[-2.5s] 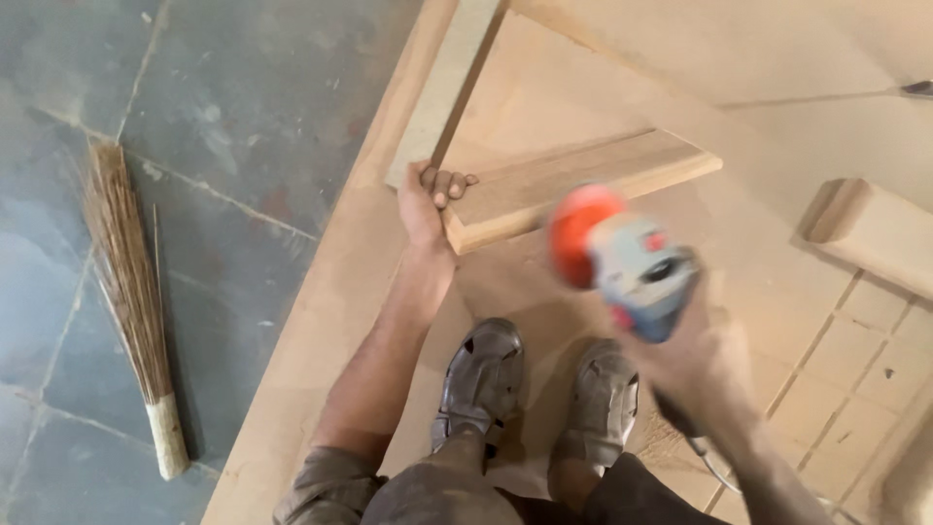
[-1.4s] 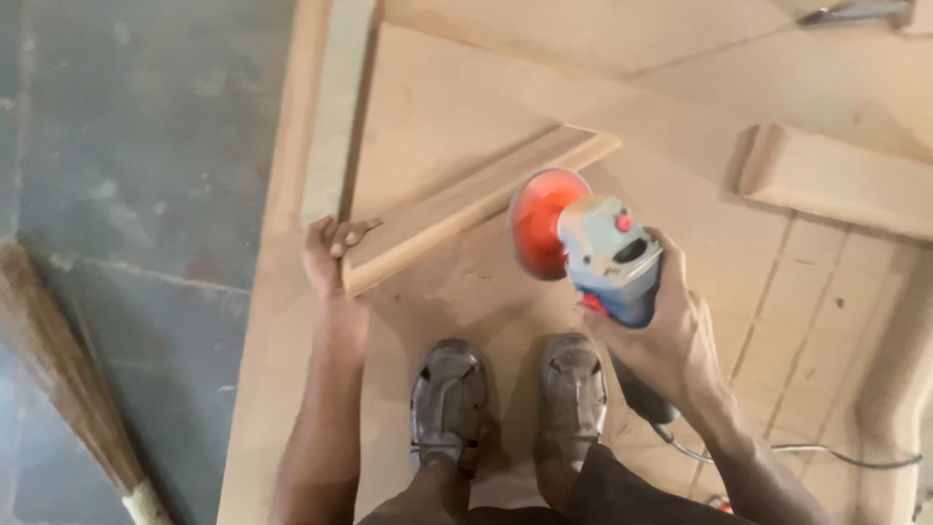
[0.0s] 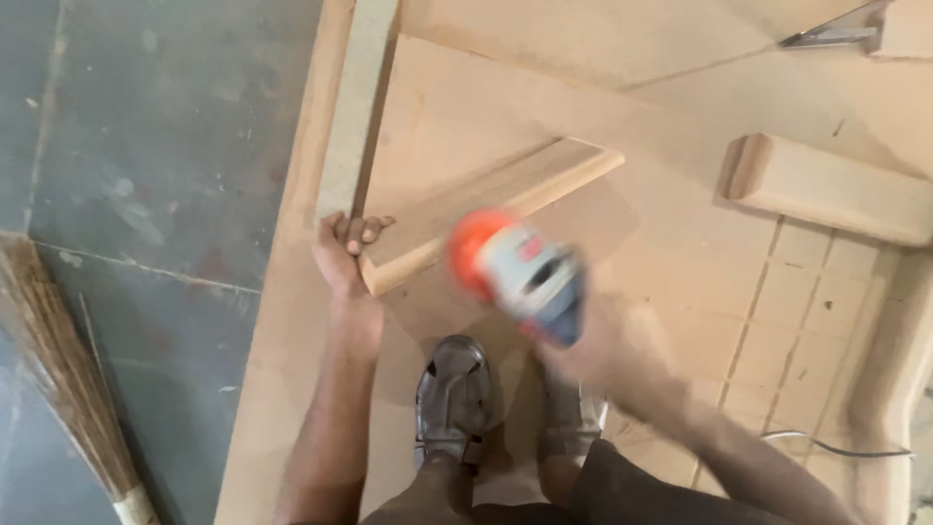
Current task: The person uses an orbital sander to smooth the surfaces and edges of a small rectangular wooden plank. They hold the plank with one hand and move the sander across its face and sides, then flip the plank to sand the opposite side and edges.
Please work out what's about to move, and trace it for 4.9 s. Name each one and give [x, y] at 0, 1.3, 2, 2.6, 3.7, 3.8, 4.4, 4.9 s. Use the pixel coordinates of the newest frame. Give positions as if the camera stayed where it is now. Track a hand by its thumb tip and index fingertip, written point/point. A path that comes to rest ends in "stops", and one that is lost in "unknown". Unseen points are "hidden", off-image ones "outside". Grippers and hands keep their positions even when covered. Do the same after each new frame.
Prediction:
small beveled wooden plank: [488, 204] [546, 130] [546, 73] [528, 151] [534, 127] [535, 126] [543, 121] [546, 127]
blue power sander with orange disc: [536, 289] [758, 338] [778, 354] [763, 368] [787, 365] [773, 367] [636, 311] [747, 321]
left hand: [337, 212]/[341, 234] [488, 100]/[461, 37] [565, 186]/[488, 114] [524, 195]/[535, 192] [529, 152]/[579, 146] [530, 151]/[581, 147] [551, 143]/[609, 142] [550, 141]/[600, 131]
right hand: [533, 335]/[576, 256] [745, 332]/[752, 307] [769, 372]/[768, 328] [819, 378]/[770, 321] [855, 364]/[776, 315] [765, 367]/[769, 318] [603, 348]/[702, 284] [691, 335]/[811, 291]

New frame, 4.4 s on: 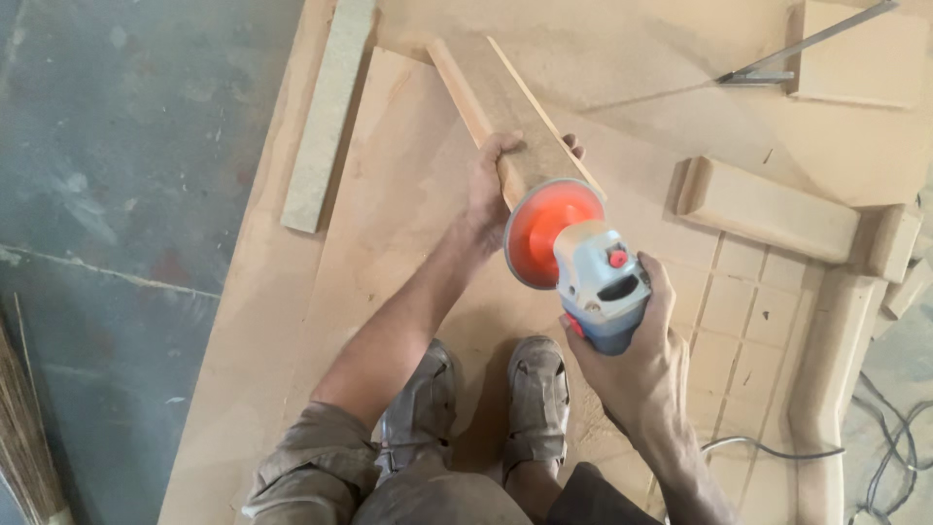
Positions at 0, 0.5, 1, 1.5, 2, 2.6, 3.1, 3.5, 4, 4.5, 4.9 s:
small beveled wooden plank: [507, 120] [510, 125] [514, 119] [509, 121] [496, 118] [489, 116] [498, 119] [494, 109] [501, 118] [493, 124] [480, 122]
blue power sander with orange disc: [598, 284] [694, 291] [598, 285] [688, 284] [669, 277] [625, 282] [670, 288] [606, 266] [673, 274] [696, 277] [612, 285]
left hand: [515, 138]/[566, 140] [514, 136]/[558, 130] [514, 131]/[571, 129] [517, 132]/[567, 127] [515, 135]/[559, 126] [514, 143]/[557, 138] [511, 134]/[551, 127] [507, 115]/[562, 118] [513, 122]/[556, 121] [507, 141]/[548, 133] [504, 142]/[546, 138]
right hand: [570, 322]/[654, 255] [646, 308]/[743, 261] [574, 322]/[661, 257] [641, 302]/[738, 251] [626, 301]/[711, 240] [602, 318]/[671, 250] [623, 315]/[712, 259] [580, 297]/[665, 232] [624, 292]/[713, 239] [655, 299]/[729, 251] [584, 316]/[652, 249]

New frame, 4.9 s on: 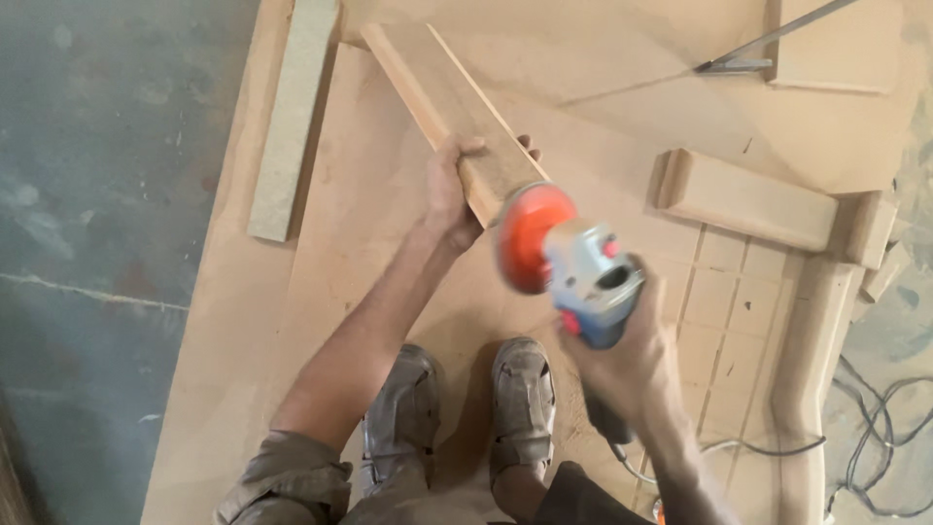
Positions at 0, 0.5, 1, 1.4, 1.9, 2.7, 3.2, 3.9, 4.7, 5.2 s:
small beveled wooden plank: [452, 120] [464, 123] [458, 123] [459, 121] [461, 124] [450, 122] [451, 122] [453, 125] [453, 124] [474, 166]
blue power sander with orange disc: [588, 289] [644, 285] [613, 289] [585, 301] [624, 294] [639, 306] [548, 296] [583, 298] [560, 299] [693, 307]
left hand: [477, 141]/[521, 136] [482, 164]/[526, 159] [481, 173]/[525, 162] [483, 169]/[523, 155] [481, 169]/[523, 156] [471, 162]/[510, 149] [462, 154]/[510, 145] [462, 138]/[516, 133] [464, 143]/[515, 139] [465, 210]/[507, 223]
right hand: [559, 322]/[627, 253] [608, 310]/[670, 263] [582, 317]/[641, 262] [558, 338]/[616, 276] [590, 317]/[651, 269] [601, 324]/[660, 288] [532, 334]/[598, 268] [545, 327]/[626, 273] [537, 342]/[606, 272] [658, 321]/[713, 299]

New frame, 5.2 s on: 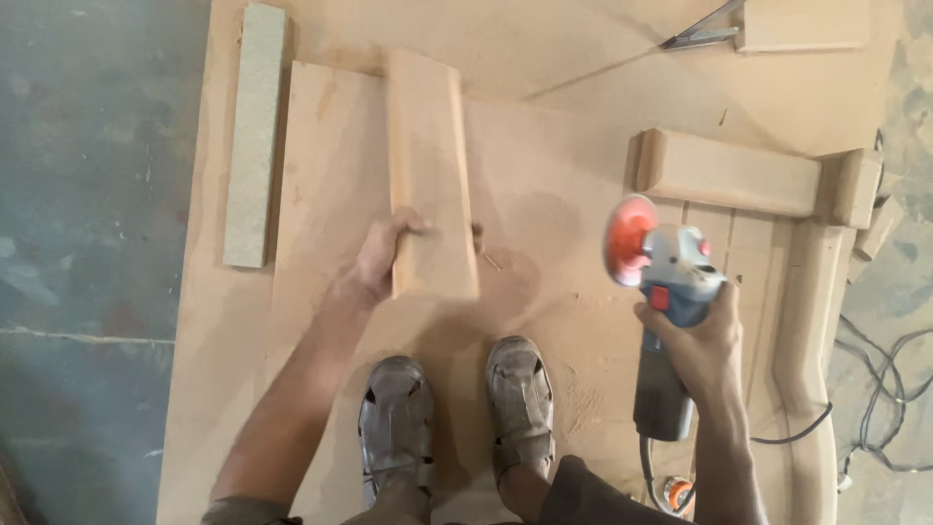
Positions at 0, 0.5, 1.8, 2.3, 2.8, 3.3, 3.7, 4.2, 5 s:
small beveled wooden plank: [430, 175] [408, 197] [465, 200] [467, 204] [459, 222] [455, 223] [475, 201] [485, 200] [476, 198]
blue power sander with orange disc: [675, 289] [664, 289] [514, 295] [480, 292] [667, 238] [619, 272] [569, 284] [491, 290] [545, 286]
left hand: [426, 221]/[473, 227] [364, 258]/[359, 210] [315, 200]/[330, 225] [313, 201]/[324, 228] [315, 222]/[318, 244] [376, 234]/[364, 222] [381, 223]/[387, 221] [388, 225]/[392, 218] [381, 218]/[381, 211]
right hand: [640, 308]/[695, 278] [632, 308]/[677, 285] [498, 343]/[544, 253] [482, 333]/[513, 242] [638, 248]/[685, 211] [589, 296]/[636, 244] [544, 325]/[596, 245] [491, 329]/[525, 243] [530, 330]/[577, 247]

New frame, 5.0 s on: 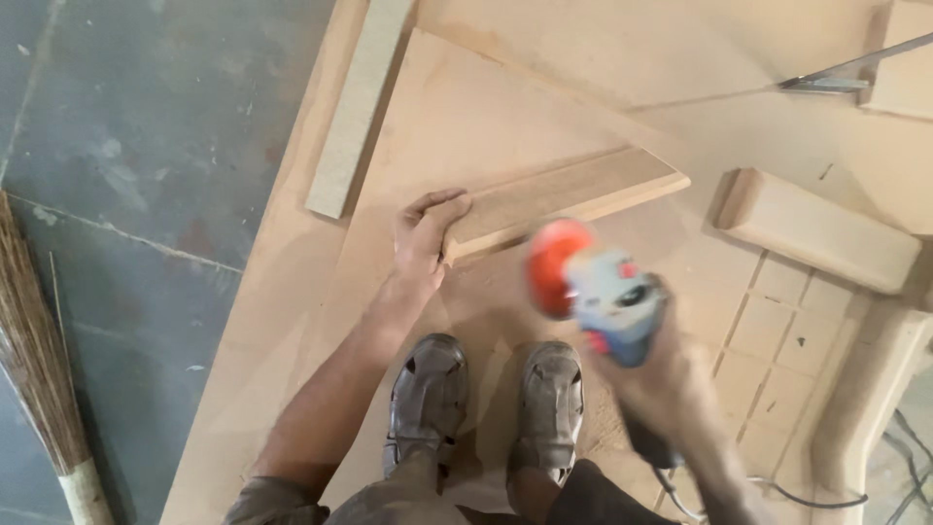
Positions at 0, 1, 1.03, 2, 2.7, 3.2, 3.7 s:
small beveled wooden plank: [561, 201] [544, 168] [543, 167] [551, 160] [551, 150] [547, 163] [553, 150]
blue power sander with orange disc: [615, 306] [714, 259] [693, 260] [757, 190] [521, 244] [758, 214] [544, 256]
left hand: [463, 200]/[463, 193] [432, 180]/[432, 188] [433, 179]/[431, 188] [441, 173]/[440, 179] [440, 159]/[447, 154] [444, 160]/[446, 153] [453, 148]/[455, 139]
right hand: [588, 347]/[658, 275] [673, 278]/[739, 230] [656, 281]/[721, 227] [715, 199]/[779, 151] [519, 290]/[557, 211] [718, 225]/[794, 184] [530, 301]/[584, 218]

